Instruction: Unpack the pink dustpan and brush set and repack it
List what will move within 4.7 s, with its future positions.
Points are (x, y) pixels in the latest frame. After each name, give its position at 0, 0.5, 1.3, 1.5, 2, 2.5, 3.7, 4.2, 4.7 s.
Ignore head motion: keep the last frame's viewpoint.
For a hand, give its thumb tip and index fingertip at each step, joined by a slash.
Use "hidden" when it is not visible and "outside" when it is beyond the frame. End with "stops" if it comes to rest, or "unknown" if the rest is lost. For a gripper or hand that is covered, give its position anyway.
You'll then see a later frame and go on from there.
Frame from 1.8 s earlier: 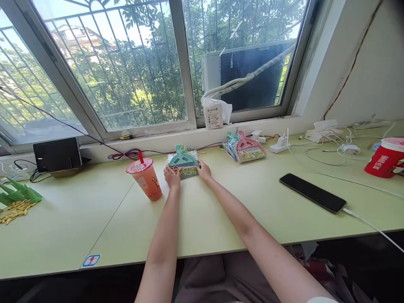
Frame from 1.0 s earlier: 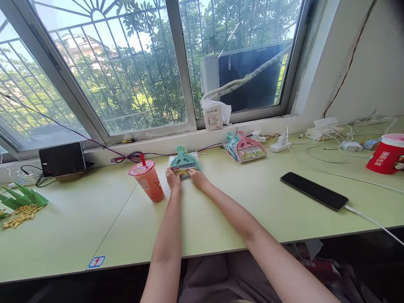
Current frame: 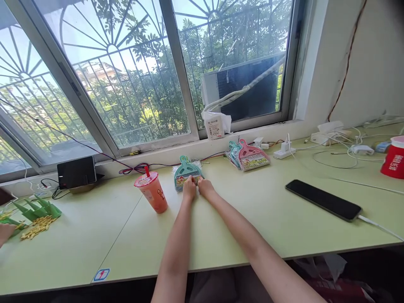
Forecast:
pink dustpan: (251, 155) (251, 155) (251, 155) (252, 154) (252, 158) (255, 156) (217, 169) (214, 169) (199, 167)
pink brush with white bristles: (251, 155) (251, 155) (251, 155) (252, 154) (253, 159) (254, 156) (217, 172) (214, 171) (199, 167)
colorful paper label: (255, 162) (255, 162) (255, 162) (257, 160) (258, 165) (262, 162) (221, 180) (219, 180) (207, 176)
clear plastic bag: (252, 157) (252, 157) (252, 157) (253, 154) (253, 159) (255, 158) (217, 172) (215, 171) (201, 168)
left hand: (192, 183)/(196, 181) (179, 187)/(181, 184) (203, 187)/(206, 191) (203, 187)/(206, 191) (204, 185)/(207, 189) (205, 185)/(208, 189) (205, 169)/(211, 168) (201, 168)/(206, 168) (183, 169)/(189, 165)

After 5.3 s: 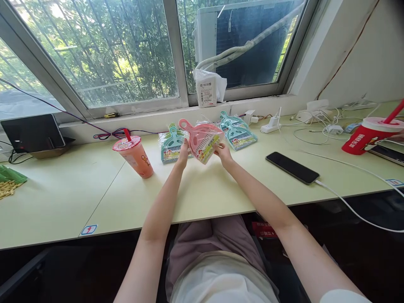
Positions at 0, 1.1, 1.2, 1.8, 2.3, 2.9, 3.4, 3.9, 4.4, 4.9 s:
pink dustpan: (204, 139) (214, 137) (214, 137) (204, 141) (209, 142) (195, 132) (224, 177) stops
pink brush with white bristles: (204, 140) (214, 137) (214, 137) (203, 140) (210, 143) (240, 138) (260, 163) (257, 159) stops
colorful paper label: (209, 147) (219, 142) (219, 142) (226, 149) (246, 161) (246, 161) (246, 161) hidden hidden hidden
clear plastic bag: (202, 138) (171, 132) (173, 132) (173, 142) stops
packaged teal dustpan set: (172, 146) (172, 146) (172, 146) (172, 146) (172, 146) (172, 146) (172, 146) (172, 146) (170, 158) (173, 158)
left hand: (184, 136)/(192, 139) (177, 139)/(179, 138) (185, 139)/(190, 143) (192, 140)/(196, 140) (207, 146)/(206, 145) (185, 137)/(192, 143) (202, 160)/(200, 162) (177, 169)/(180, 162) (178, 161)/(183, 156) (174, 166)/(178, 158)
right hand: (209, 143)/(214, 145) (222, 140)/(226, 139) (221, 139)/(225, 139) (230, 147)/(226, 142) (208, 141)/(209, 140) (235, 131)/(236, 136) (252, 155)/(260, 155) (186, 171)/(179, 171) (185, 164)/(181, 160) (186, 162)/(182, 157)

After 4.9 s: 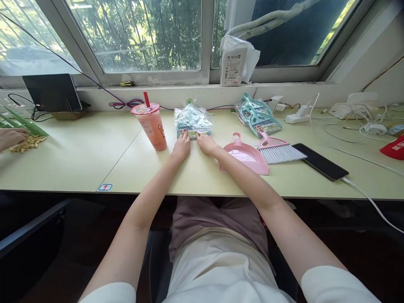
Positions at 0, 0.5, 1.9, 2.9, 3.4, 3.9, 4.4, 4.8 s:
packaged teal dustpan set: (193, 127) (194, 125) (197, 110) (200, 120) (200, 122) (203, 119) (204, 122) (204, 122)
left hand: (186, 142)/(191, 135) (187, 140)/(184, 130) (185, 129)/(184, 123) (183, 123)/(180, 118) (190, 134)/(180, 120) (184, 130)/(181, 122) (189, 125)/(187, 120) (233, 134)/(232, 134)
right hand: (200, 140)/(195, 134) (203, 136)/(201, 136) (201, 134)/(197, 126) (236, 127)/(227, 125) (224, 136)/(217, 133) (232, 140)/(231, 124) unknown

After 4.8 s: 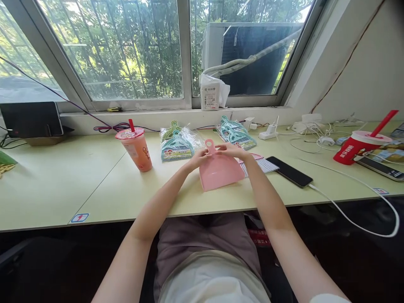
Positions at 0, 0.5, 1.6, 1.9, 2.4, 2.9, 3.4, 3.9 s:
pink dustpan: (220, 168) (214, 161) (214, 161) (214, 162) (215, 162) (207, 151) (206, 147) (186, 134)
pink brush with white bristles: (259, 162) (245, 164) (211, 159) (212, 158) (212, 158) (207, 149) (206, 146) (186, 133)
colorful paper label: hidden (245, 165) (245, 165) (245, 165) (245, 165) (236, 167) (227, 168) (228, 167)
left hand: (214, 153)/(214, 153) (206, 148)/(206, 148) (209, 153)/(207, 146) (209, 151)/(208, 147) (209, 160)/(210, 152) (202, 150)/(200, 145) (200, 147)/(197, 143) (186, 141)/(182, 133)
right hand: (215, 151)/(214, 151) (240, 153)/(244, 153) (207, 146)/(211, 151) (207, 144)/(212, 151) (221, 139)/(221, 144) (241, 165)/(242, 158) (227, 172)/(225, 164) (225, 174)/(218, 163)

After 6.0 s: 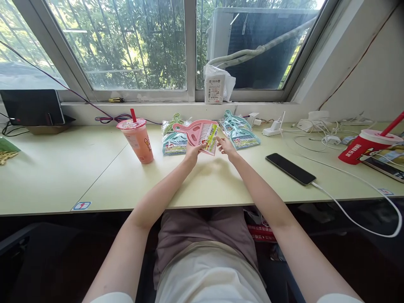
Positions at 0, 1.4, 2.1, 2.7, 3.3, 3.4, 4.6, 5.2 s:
pink dustpan: (201, 136) (234, 123) (234, 125) (222, 128) (219, 130) (218, 131) (204, 136) (204, 133)
pink brush with white bristles: (201, 135) (234, 123) (234, 125) (222, 128) (219, 130) (218, 131) (204, 136) (204, 133)
colorful paper label: (211, 139) (243, 129) (242, 129) (230, 131) (227, 133) (226, 134) (213, 138) (209, 138)
clear plastic bag: (180, 132) (180, 132) (181, 122) (180, 132) (181, 133) (180, 134) (175, 127) (193, 127)
left hand: (209, 145)/(201, 136) (216, 148)/(215, 141) (177, 130)/(181, 136) (180, 136)/(184, 134) (191, 145)/(188, 141) (189, 145)/(188, 143) (186, 133)/(189, 130) (198, 139)/(203, 137)
right hand: (212, 138)/(213, 141) (236, 132)/(240, 133) (236, 134)/(239, 134) (229, 136)/(231, 134) (226, 137)/(228, 135) (225, 138)/(227, 135) (214, 140)/(216, 138) (207, 142)/(212, 141)

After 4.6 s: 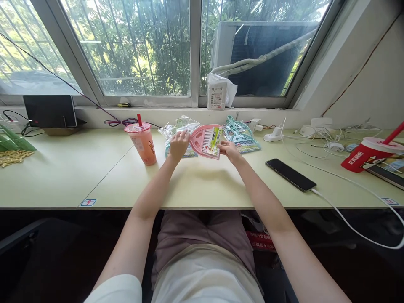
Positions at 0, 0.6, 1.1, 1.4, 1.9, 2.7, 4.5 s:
pink dustpan: (205, 141) (205, 137) (210, 131) (211, 130) (211, 132) (214, 134) (232, 134)
pink brush with white bristles: (205, 141) (205, 137) (210, 131) (211, 130) (211, 132) (214, 134) (232, 136)
colorful paper label: (213, 142) (210, 142) (215, 138) (217, 138) (216, 138) (220, 138) (234, 143)
clear plastic bag: (178, 131) (196, 131) (206, 127) (209, 129) (209, 131) (212, 132) (231, 135)
left hand: (188, 137)/(191, 134) (200, 143)/(204, 141) (182, 127)/(166, 127) (206, 137)/(203, 128) (210, 141)/(201, 131) (211, 144)/(203, 128) (227, 152)/(229, 146)
right hand: (215, 144)/(217, 143) (208, 146)/(213, 145) (213, 142)/(217, 142) (214, 142)/(217, 142) (218, 141)/(222, 138) (221, 137)/(223, 134) (239, 134)/(237, 137)

